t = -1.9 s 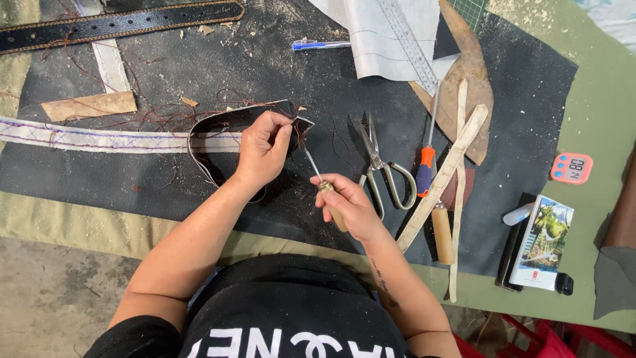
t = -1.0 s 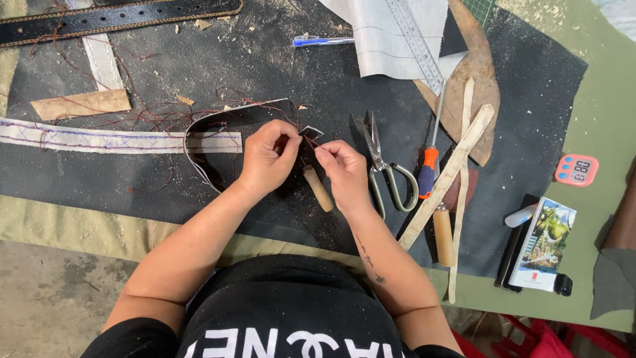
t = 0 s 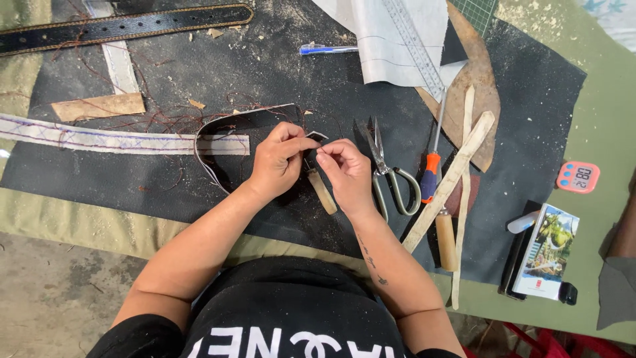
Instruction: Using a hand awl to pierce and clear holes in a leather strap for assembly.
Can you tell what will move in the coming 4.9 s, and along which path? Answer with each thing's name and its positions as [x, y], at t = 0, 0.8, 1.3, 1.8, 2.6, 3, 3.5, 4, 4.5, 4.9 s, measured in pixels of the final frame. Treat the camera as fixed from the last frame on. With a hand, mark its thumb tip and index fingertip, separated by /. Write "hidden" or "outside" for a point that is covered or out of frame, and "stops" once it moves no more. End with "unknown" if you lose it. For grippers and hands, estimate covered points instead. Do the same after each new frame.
reddish-brown thread: [318, 149] hidden hidden hidden hidden [314, 158] [305, 153] [309, 158] [345, 162] [337, 158]
left hand: [299, 140]/[316, 145] [308, 138]/[305, 133] [311, 148]/[311, 138] [314, 150]/[314, 140] [307, 139]/[307, 131] [309, 139]/[313, 131] [305, 140]/[308, 127] [305, 138]/[311, 132] [303, 139]/[306, 138] [306, 145]/[310, 145]
right hand: [317, 154]/[318, 152] [309, 153]/[327, 129] [322, 157]/[316, 156] [305, 163]/[320, 127] [292, 172]/[308, 136] [322, 163]/[318, 162] [304, 161]/[302, 165] [308, 183]/[313, 192] [391, 196]/[389, 192] [326, 168]/[328, 155]

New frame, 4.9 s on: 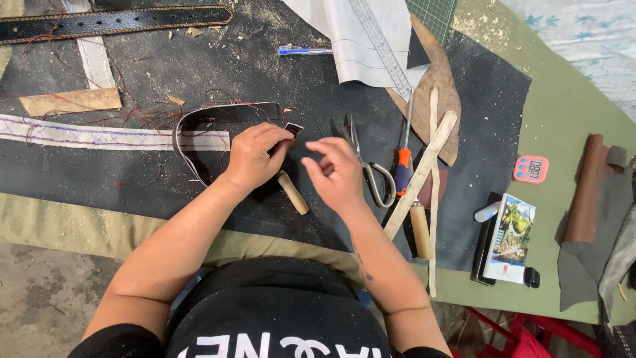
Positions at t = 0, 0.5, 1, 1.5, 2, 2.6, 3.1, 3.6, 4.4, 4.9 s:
reddish-brown thread: [318, 151] [308, 147] [297, 142] [314, 165] hidden hidden hidden hidden hidden hidden
left hand: [289, 138]/[293, 137] [289, 137]/[294, 135] [292, 138]/[298, 138] [275, 123]/[282, 121] [268, 119]/[261, 101] [281, 131]/[285, 130] [292, 136]/[294, 141] [278, 123]/[277, 130] [281, 126]/[281, 113] [289, 148]/[293, 130]
right hand: [309, 158]/[311, 146] [295, 147]/[302, 132] [297, 145]/[298, 139] [340, 212]/[347, 221] [383, 162]/[388, 146] [301, 148]/[297, 146] [292, 153]/[292, 150] [296, 156]/[296, 161] [308, 146]/[303, 142] [305, 144]/[311, 124]

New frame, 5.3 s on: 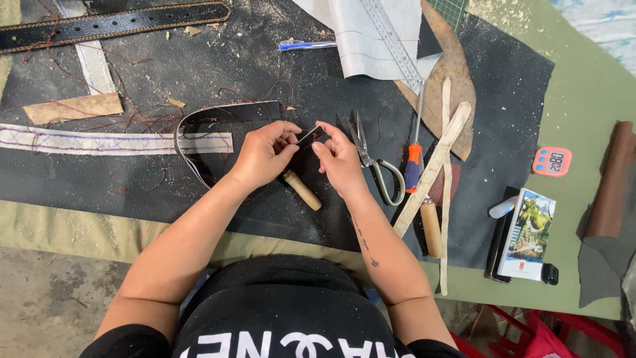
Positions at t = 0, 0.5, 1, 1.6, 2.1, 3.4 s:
left hand: [294, 148]/[298, 133] [297, 145]/[306, 131] [299, 147]/[299, 149] [279, 123]/[273, 105] [302, 144]/[300, 142] [288, 132]/[289, 138]
right hand: [316, 145]/[317, 125] [310, 145]/[306, 141] [315, 144]/[308, 141] [325, 138]/[319, 136] [307, 139]/[301, 135] [301, 145]/[300, 147]

